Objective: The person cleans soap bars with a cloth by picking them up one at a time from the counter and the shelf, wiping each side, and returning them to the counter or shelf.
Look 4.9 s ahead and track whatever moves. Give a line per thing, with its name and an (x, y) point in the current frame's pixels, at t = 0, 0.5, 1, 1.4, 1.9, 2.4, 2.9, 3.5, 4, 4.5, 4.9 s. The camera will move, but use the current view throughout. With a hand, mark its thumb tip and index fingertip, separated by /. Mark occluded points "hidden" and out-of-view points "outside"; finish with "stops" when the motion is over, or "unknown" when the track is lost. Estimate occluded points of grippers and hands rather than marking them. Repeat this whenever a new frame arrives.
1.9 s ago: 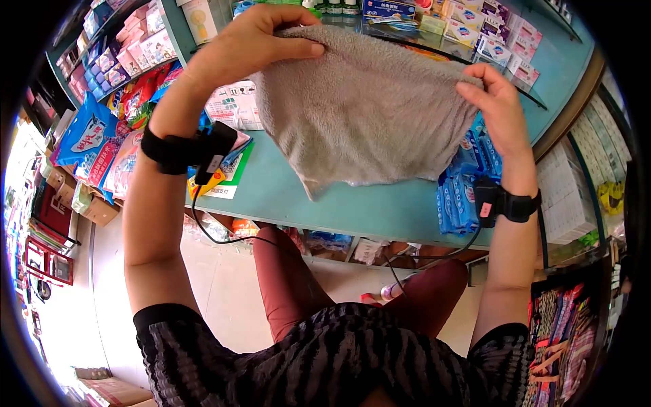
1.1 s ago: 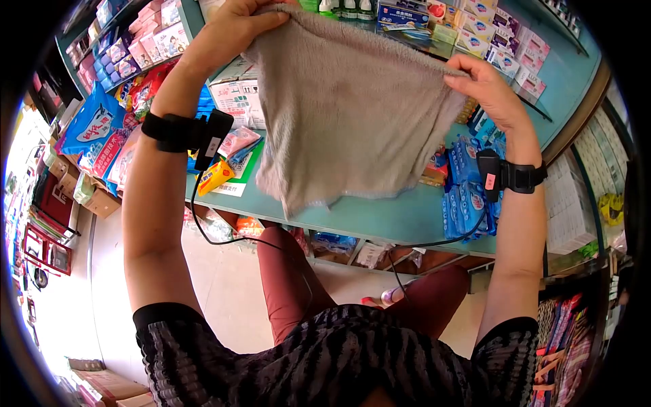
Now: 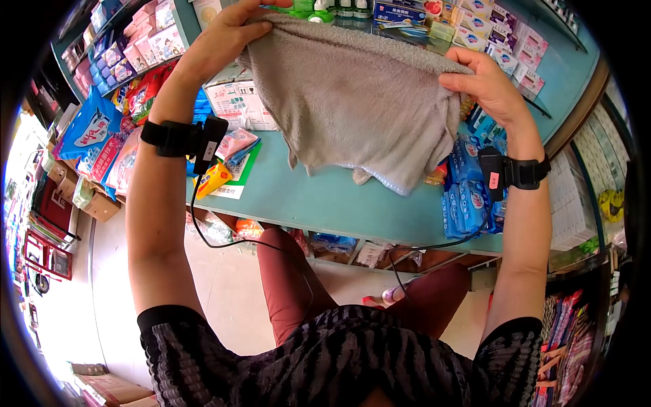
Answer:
grey cleaning cloth: (361, 100) (349, 104) (359, 118) (344, 178) (347, 185) (390, 195) (391, 196) (386, 200) (392, 199) (397, 214) (414, 218)
orange OMO soap bar: hidden hidden hidden (319, 70) (319, 70) (319, 70) (319, 70) (319, 67) (344, 130) (381, 187) (383, 222)
left hand: (270, 23)/(292, 5) (255, 18)/(270, 0) (261, 14)/(269, 7) (284, 155)/(292, 148) (305, 172)/(299, 158) (370, 150)/(373, 138) (325, 79)/(322, 82) (319, 65)/(318, 69) (331, 120)/(344, 121) (385, 210)/(372, 179) (383, 238)/(378, 205)
right hand: (443, 78)/(437, 72) (463, 60)/(450, 44) (468, 33)/(457, 15) (422, 175)/(416, 164) (383, 198)/(374, 191) (400, 170)/(381, 159) (392, 190)/(381, 184) (392, 197)/(382, 194) (394, 189)/(383, 178) (388, 200)/(383, 180) (409, 189)/(389, 186)

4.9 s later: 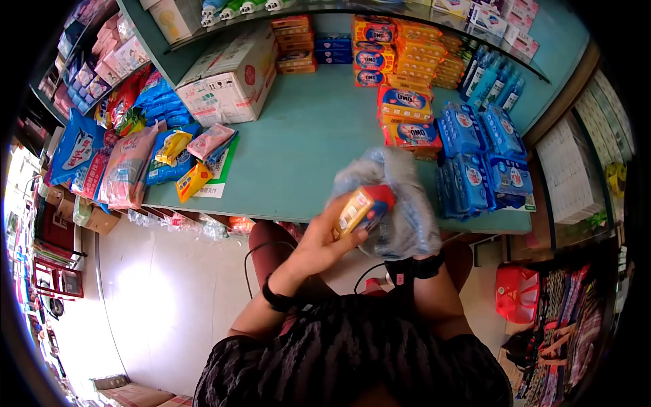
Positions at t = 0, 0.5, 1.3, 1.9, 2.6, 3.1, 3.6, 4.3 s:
grey cleaning cloth: (399, 203) (379, 213) (378, 206) (386, 209) (402, 206) (417, 201) (395, 204) (382, 192)
orange OMO soap bar: (363, 212) (353, 217) (341, 174) (327, 173) (355, 189) (385, 203) (406, 131) (414, 129)
left hand: (365, 229)/(358, 192) (360, 235)/(361, 201) (353, 194)/(330, 157) (317, 168)/(319, 141) (370, 202)/(325, 156) (377, 222)/(363, 177) (396, 114)/(386, 119) (365, 91)/(349, 87)
right hand: (391, 171)/(368, 170) (382, 190)/(371, 182) (356, 211)/(358, 184) (357, 213)/(366, 180) (361, 217)/(378, 181) (396, 213)/(397, 182) (413, 174)/(391, 164) (381, 175)/(374, 165)

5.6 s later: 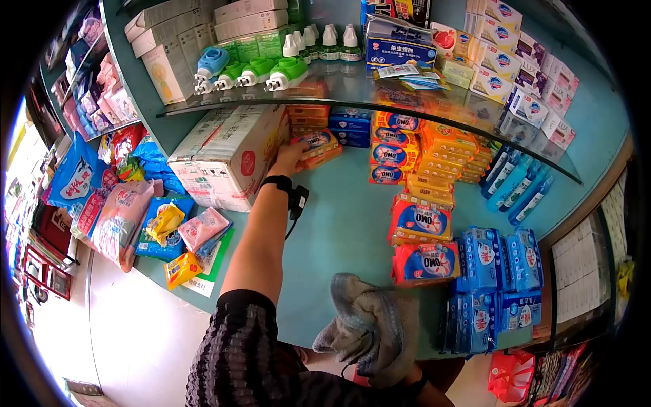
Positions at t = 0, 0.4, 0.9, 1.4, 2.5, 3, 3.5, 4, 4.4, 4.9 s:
grey cleaning cloth: (368, 329) (370, 329) (374, 345) (381, 358) (407, 368) (397, 369) (405, 379) (407, 367) (392, 372) (393, 362)
orange OMO soap bar: (316, 143) (325, 145) (319, 235) (327, 349) (348, 385) (352, 381) (362, 379) (382, 370) (362, 381) (377, 370)
orange OMO soap bar: (320, 157) (330, 157) (324, 246) (307, 266) stops
left hand: (309, 143)/(305, 150) (327, 168)/(310, 142) (312, 254)/(305, 215) (315, 349)/(319, 322) (324, 389)/(333, 349) (326, 373)/(353, 366) (327, 372)/(357, 363) (369, 391)/(360, 354) (367, 376)/(360, 334) (378, 383)/(344, 341)
right hand: (380, 326)/(373, 328) (379, 330)/(372, 333) (376, 320)/(366, 329) (367, 350)/(369, 322) (405, 354)/(390, 337) (393, 362)/(390, 345) (404, 363)/(384, 350) (387, 358)/(381, 335) (386, 356)/(380, 334) (391, 342)/(387, 323)

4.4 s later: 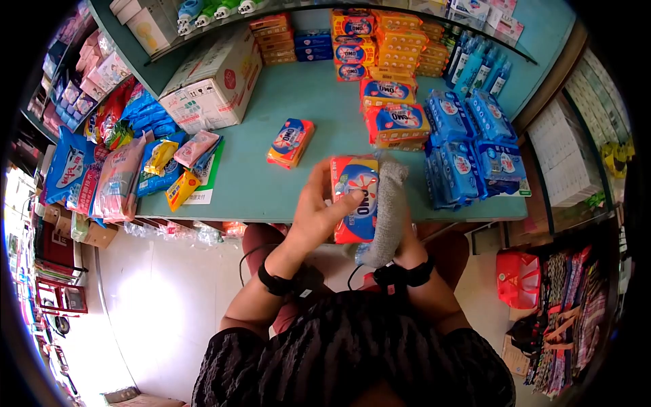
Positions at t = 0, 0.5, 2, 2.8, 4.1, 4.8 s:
grey cleaning cloth: (388, 211) (386, 203) (383, 197) (381, 199) (404, 222) (395, 216)
orange OMO soap bar: (355, 199) (362, 171) (393, 98) stops
orange OMO soap bar: (291, 142) (291, 142) (291, 142) (291, 142) (354, 213) (348, 224)
left hand: (359, 193)/(343, 161) (371, 197)/(327, 154) (387, 104)/(364, 86) (304, 158)/(281, 122) (333, 242)/(327, 195) (318, 219)/(345, 215)
right hand: (376, 187)/(365, 173) (377, 178)/(370, 165) (401, 171)/(381, 171) (397, 164)/(382, 170) (387, 199)/(381, 182) (380, 215)/(379, 196)

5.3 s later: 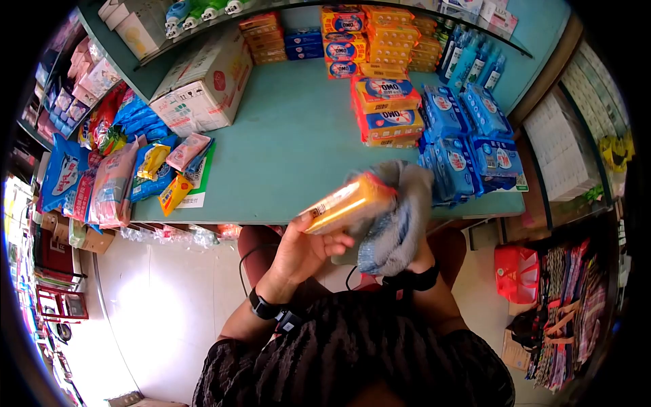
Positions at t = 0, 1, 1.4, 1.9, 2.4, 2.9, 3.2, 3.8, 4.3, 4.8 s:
grey cleaning cloth: (399, 218) (383, 231) (378, 222) (374, 213) (384, 199) (390, 209) (397, 209) (372, 203) (371, 198) (365, 189)
orange OMO soap bar: (347, 205) (342, 205) (320, 193) (331, 199) (342, 222) (352, 221) (359, 218) (390, 75) (389, 85) (389, 85)
left hand: (306, 211)/(337, 199) (338, 209)/(319, 163) (301, 188)/(303, 173) (311, 198)/(304, 173) (316, 199)/(341, 206) (336, 226)/(353, 226) (337, 226)/(355, 218) (385, 84)/(359, 64) (364, 76)/(336, 57) (272, 41)/(254, 42)
right hand: (388, 199)/(378, 186) (364, 198)/(350, 186) (359, 201)/(353, 180) (374, 188)/(366, 176) (359, 234)/(362, 193) (389, 193)/(385, 183) (398, 180)/(387, 177) (385, 182)/(378, 173) (387, 176)/(378, 168) (378, 171)/(371, 168)

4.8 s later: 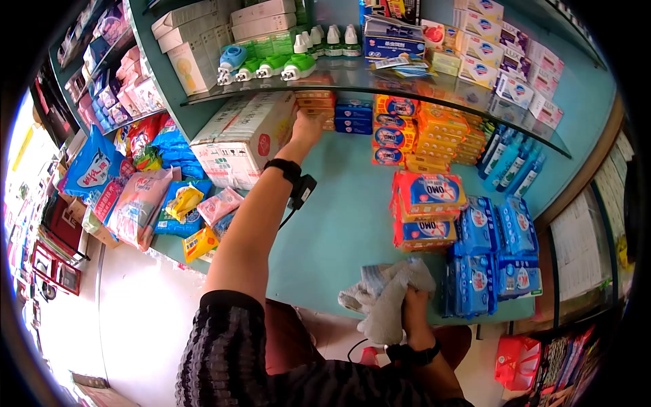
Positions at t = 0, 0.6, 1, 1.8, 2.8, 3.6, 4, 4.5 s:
orange OMO soap bar: (314, 92) (314, 92) (318, 87) (323, 89) (330, 97) (312, 171) (289, 193) (285, 208)
orange OMO soap bar: (315, 102) (315, 102) (323, 102) (324, 100) (332, 106) (310, 187) (291, 204) (279, 211)
left hand: (324, 115)/(305, 110) (307, 89)/(301, 89) (311, 82)/(303, 87) (316, 76)/(317, 86) (316, 93)/(323, 100) (297, 161)/(301, 169) (278, 178)/(278, 180) (276, 190)/(268, 184)
right hand: (403, 281)/(396, 275) (406, 277)/(403, 269) (410, 272)/(408, 263) (408, 276)/(407, 264) (409, 277)/(406, 264) (407, 273)/(398, 265) (407, 275)/(396, 269) (408, 276)/(396, 273)

